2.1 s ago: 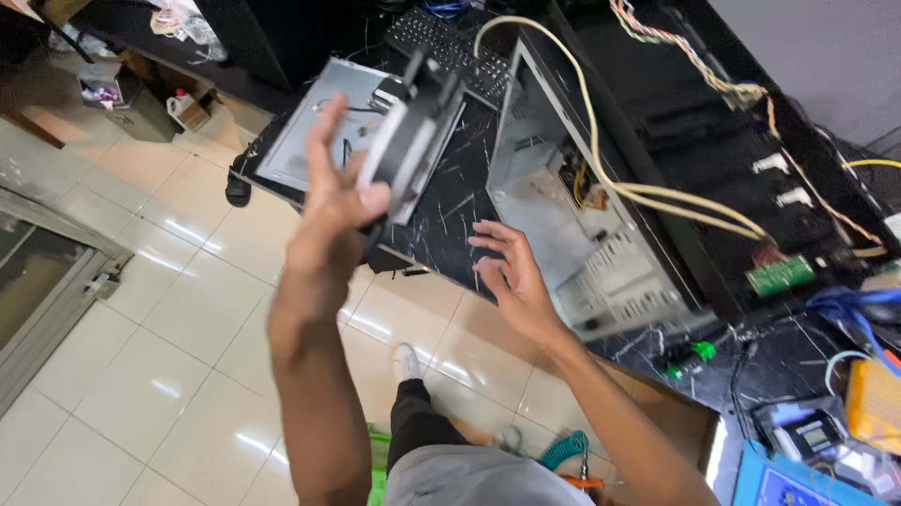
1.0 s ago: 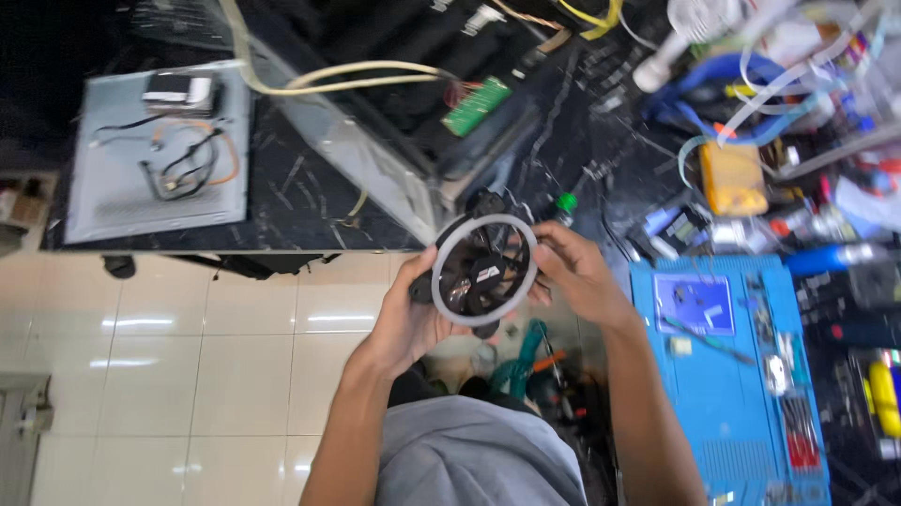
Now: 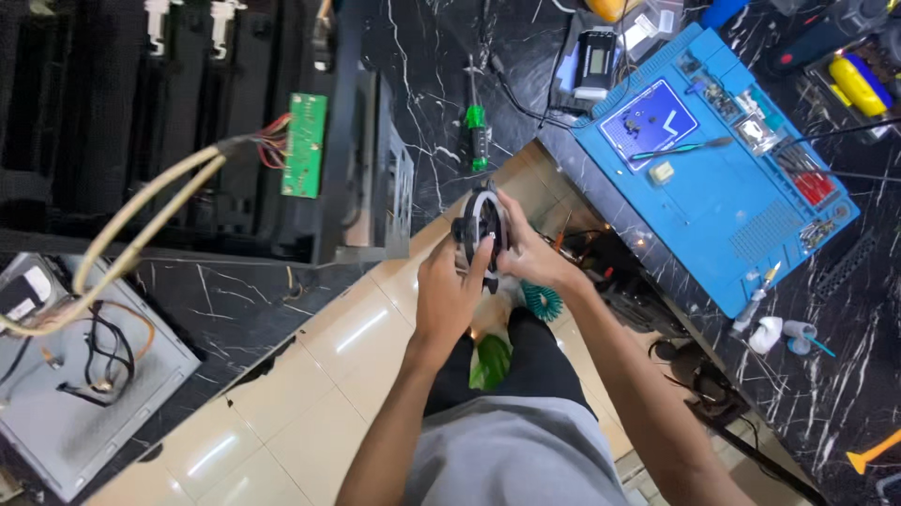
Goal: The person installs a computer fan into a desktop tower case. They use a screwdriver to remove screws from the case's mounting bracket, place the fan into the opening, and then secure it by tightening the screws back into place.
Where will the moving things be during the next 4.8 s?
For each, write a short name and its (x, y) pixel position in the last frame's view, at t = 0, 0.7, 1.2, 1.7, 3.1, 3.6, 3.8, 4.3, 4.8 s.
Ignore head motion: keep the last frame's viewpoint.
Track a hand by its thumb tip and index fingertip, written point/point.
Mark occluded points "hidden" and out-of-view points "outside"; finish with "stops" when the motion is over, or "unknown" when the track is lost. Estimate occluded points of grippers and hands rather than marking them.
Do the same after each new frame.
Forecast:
black case fan with white ring: (481, 232) (512, 190) (489, 199) (471, 200) (459, 190) (440, 238) (430, 213) (411, 198) (408, 198)
left hand: (489, 245)/(473, 251) (457, 236)/(456, 189) (432, 200)/(436, 180) (435, 254)/(431, 225) (321, 294)/(306, 284) (403, 309)/(384, 307) (420, 292)/(388, 284) (423, 233)/(389, 243) (421, 230)/(388, 246)
right hand: (486, 261)/(492, 192) (484, 230)/(486, 183) (487, 218)/(465, 187) (472, 210)/(454, 197) (451, 210)/(470, 173) (426, 278)/(437, 192) (419, 264)/(442, 176) (407, 254)/(423, 165) (415, 254)/(424, 159)

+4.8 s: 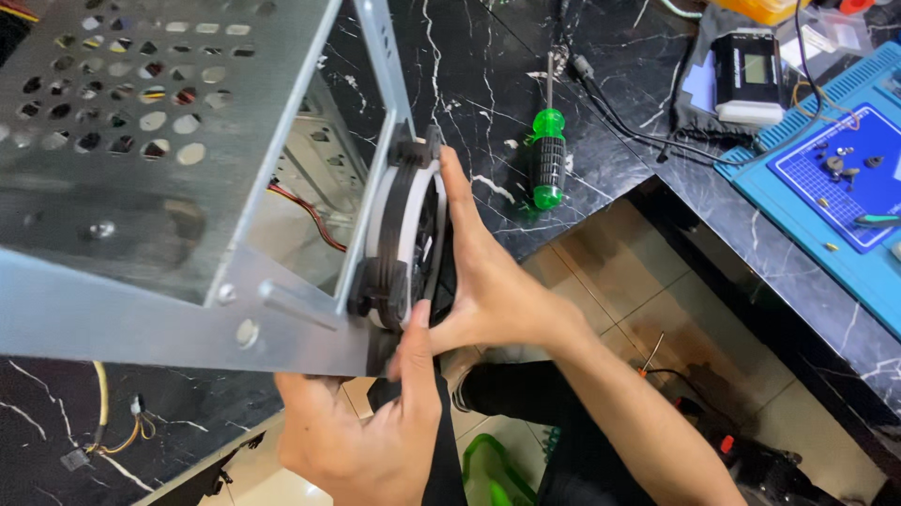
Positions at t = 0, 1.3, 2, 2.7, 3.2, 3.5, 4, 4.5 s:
black case fan with white ring: (404, 236) (415, 237) (409, 230) (434, 158) (472, 70) (475, 73) (481, 77) (485, 80)
open metal computer tower case: (183, 197) (183, 197) (173, 181) (202, 160) (207, 162) (222, 172) (278, 162) (278, 162)
left hand: (423, 312)/(336, 341) (427, 320)/(339, 329) (354, 386)/(165, 233) (414, 285)/(214, 203) (479, 147)/(283, 136) (464, 148)/(277, 137) (470, 225)/(319, 183) (472, 236)/(333, 199)
right hand: (403, 371)/(450, 159) (418, 341)/(453, 166) (410, 365)/(448, 169) (435, 283)/(461, 116) (545, 65)/(424, 68) (481, 151)/(443, 2) (415, 152)/(453, 16) (451, 184)/(527, 78)

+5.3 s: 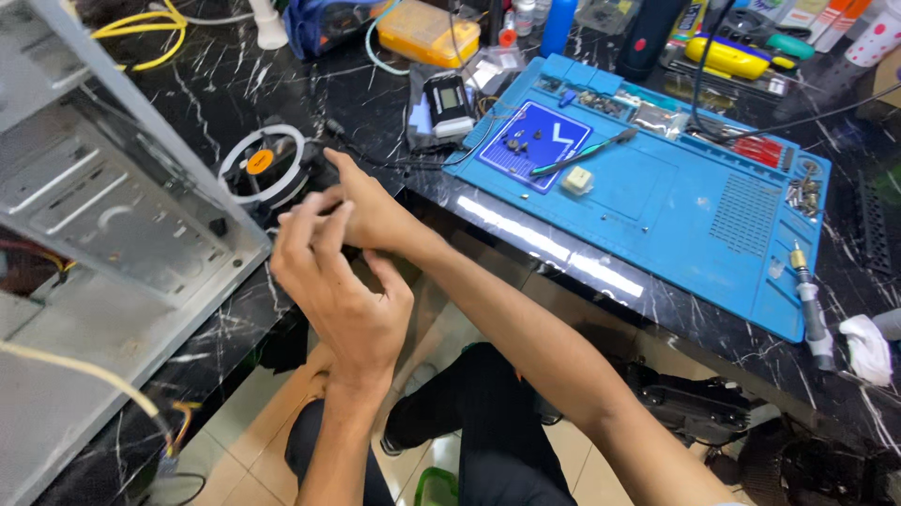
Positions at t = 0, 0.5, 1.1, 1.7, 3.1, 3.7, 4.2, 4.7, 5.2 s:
green-handled screwdriver: (313, 173) (313, 173) (313, 173) hidden (426, 233) (431, 264) (434, 270) (415, 286) (394, 284)
small screw: hidden hidden hidden hidden hidden (323, 174) (308, 197) stops
left hand: (355, 257)/(345, 214) (495, 159)/(499, 140) (507, 141)/(515, 138) (377, 154)/(362, 157) (336, 158)/(320, 148) (326, 191)/(324, 179) (307, 199)/(313, 196) (310, 211)/(315, 198) (285, 281)/(262, 229)
right hand: (293, 231)/(321, 150) (531, 157)/(533, 137) (547, 166)/(543, 150) (399, 190)/(400, 149) (448, 267)/(442, 230) (449, 302)/(443, 266) (453, 306)/(444, 268) (423, 322)/(412, 271) (392, 328)/(383, 268)

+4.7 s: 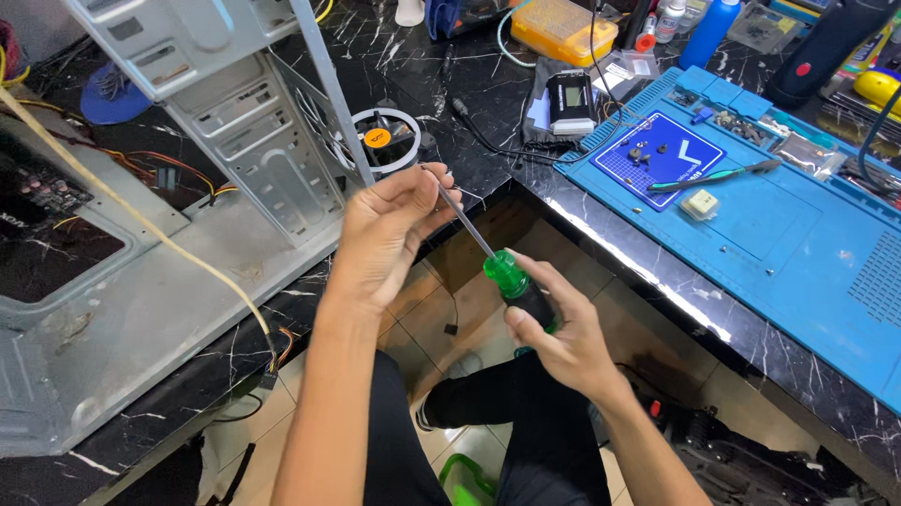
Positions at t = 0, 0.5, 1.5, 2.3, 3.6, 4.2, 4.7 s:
black case fan with white ring: (379, 141) (379, 141) (379, 141) (401, 139) (343, 118) hidden hidden
green-handled screwdriver: (508, 277) (491, 271) (289, 295) (255, 286) (263, 274) (275, 247) (305, 252)
small screw: (437, 168) (438, 165) (224, 189) (233, 160) (296, 168) (317, 138) (356, 151)
left hand: (438, 185)/(442, 174) (413, 246)/(396, 194) (263, 281)/(312, 275) (296, 282)/(276, 237) (282, 287)/(286, 197) (282, 261)/(296, 186) (297, 288)/(290, 233)
right hand: (514, 314)/(513, 262) (487, 312)/(489, 253) (302, 346)/(307, 281) (407, 156)/(437, 138) (357, 111)/(333, 120) (362, 109)/(355, 128) (342, 95)/(321, 107)

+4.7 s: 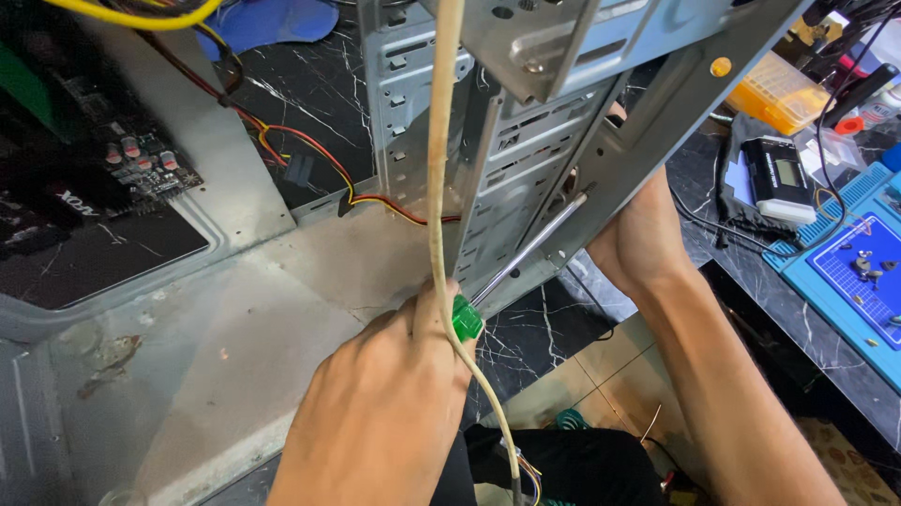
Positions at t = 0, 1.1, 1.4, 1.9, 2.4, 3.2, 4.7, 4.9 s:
green-handled screwdriver: (466, 318) (468, 311) (472, 311) (471, 312) (472, 312) (460, 318) (492, 308) (494, 312)
small screw: (581, 198) (571, 189) (571, 193) (572, 198) (572, 196) (568, 203) (603, 191) (604, 194)
left hand: (445, 366)/(446, 283) (473, 342)/(460, 276) (469, 338)/(463, 277) (478, 335)/(464, 279) (473, 330)/(464, 283) (477, 345)/(464, 287) (444, 361)/(474, 296) (447, 362)/(471, 295)
right hand: (616, 122)/(556, 126) (636, 134)/(577, 138) (616, 138)/(573, 140) (619, 134)/(579, 127) (629, 134)/(583, 122) (684, 126)/(601, 80) (628, 132)/(571, 146) (627, 130)/(580, 156)

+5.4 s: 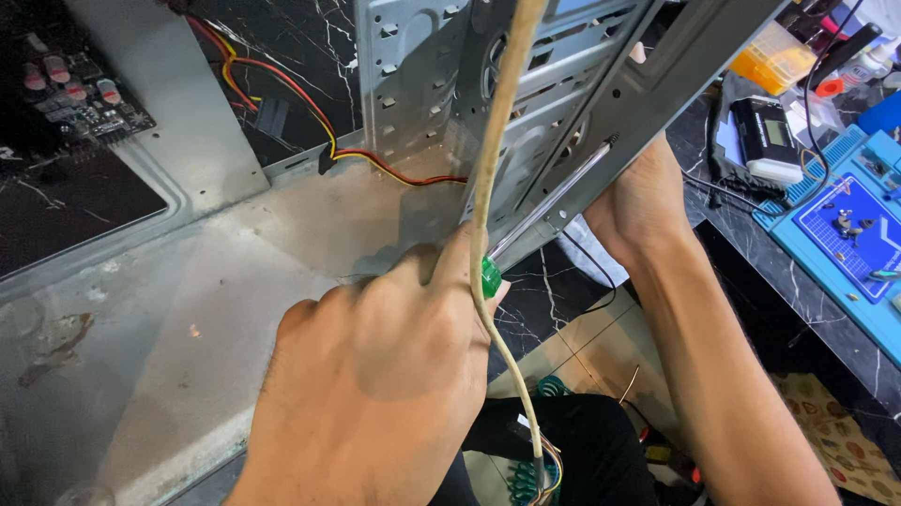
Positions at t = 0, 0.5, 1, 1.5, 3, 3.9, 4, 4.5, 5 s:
green-handled screwdriver: (489, 275) (487, 278) (488, 276) (491, 267) (502, 229) (516, 217) (501, 218) (518, 198) (476, 192)
small screw: (610, 143) (605, 146) (603, 147) (615, 128) (615, 94) (648, 81) (636, 87) (669, 80) (625, 95)
left hand: (449, 326)/(466, 245) (451, 324)/(464, 236) (462, 321)/(465, 239) (473, 336)/(471, 209) (518, 266)/(509, 198) (496, 228)/(474, 174) (463, 253)/(477, 175) (488, 175)/(457, 222) (511, 211)/(422, 221)
right hand: (634, 79)/(585, 114) (636, 76)/(589, 105) (645, 68)/(591, 106) (643, 65)/(579, 80) (645, 67)/(591, 121) (633, 62)/(585, 26) (599, 83)/(585, 29) (646, 61)/(587, 19) (656, 66)/(585, 23)

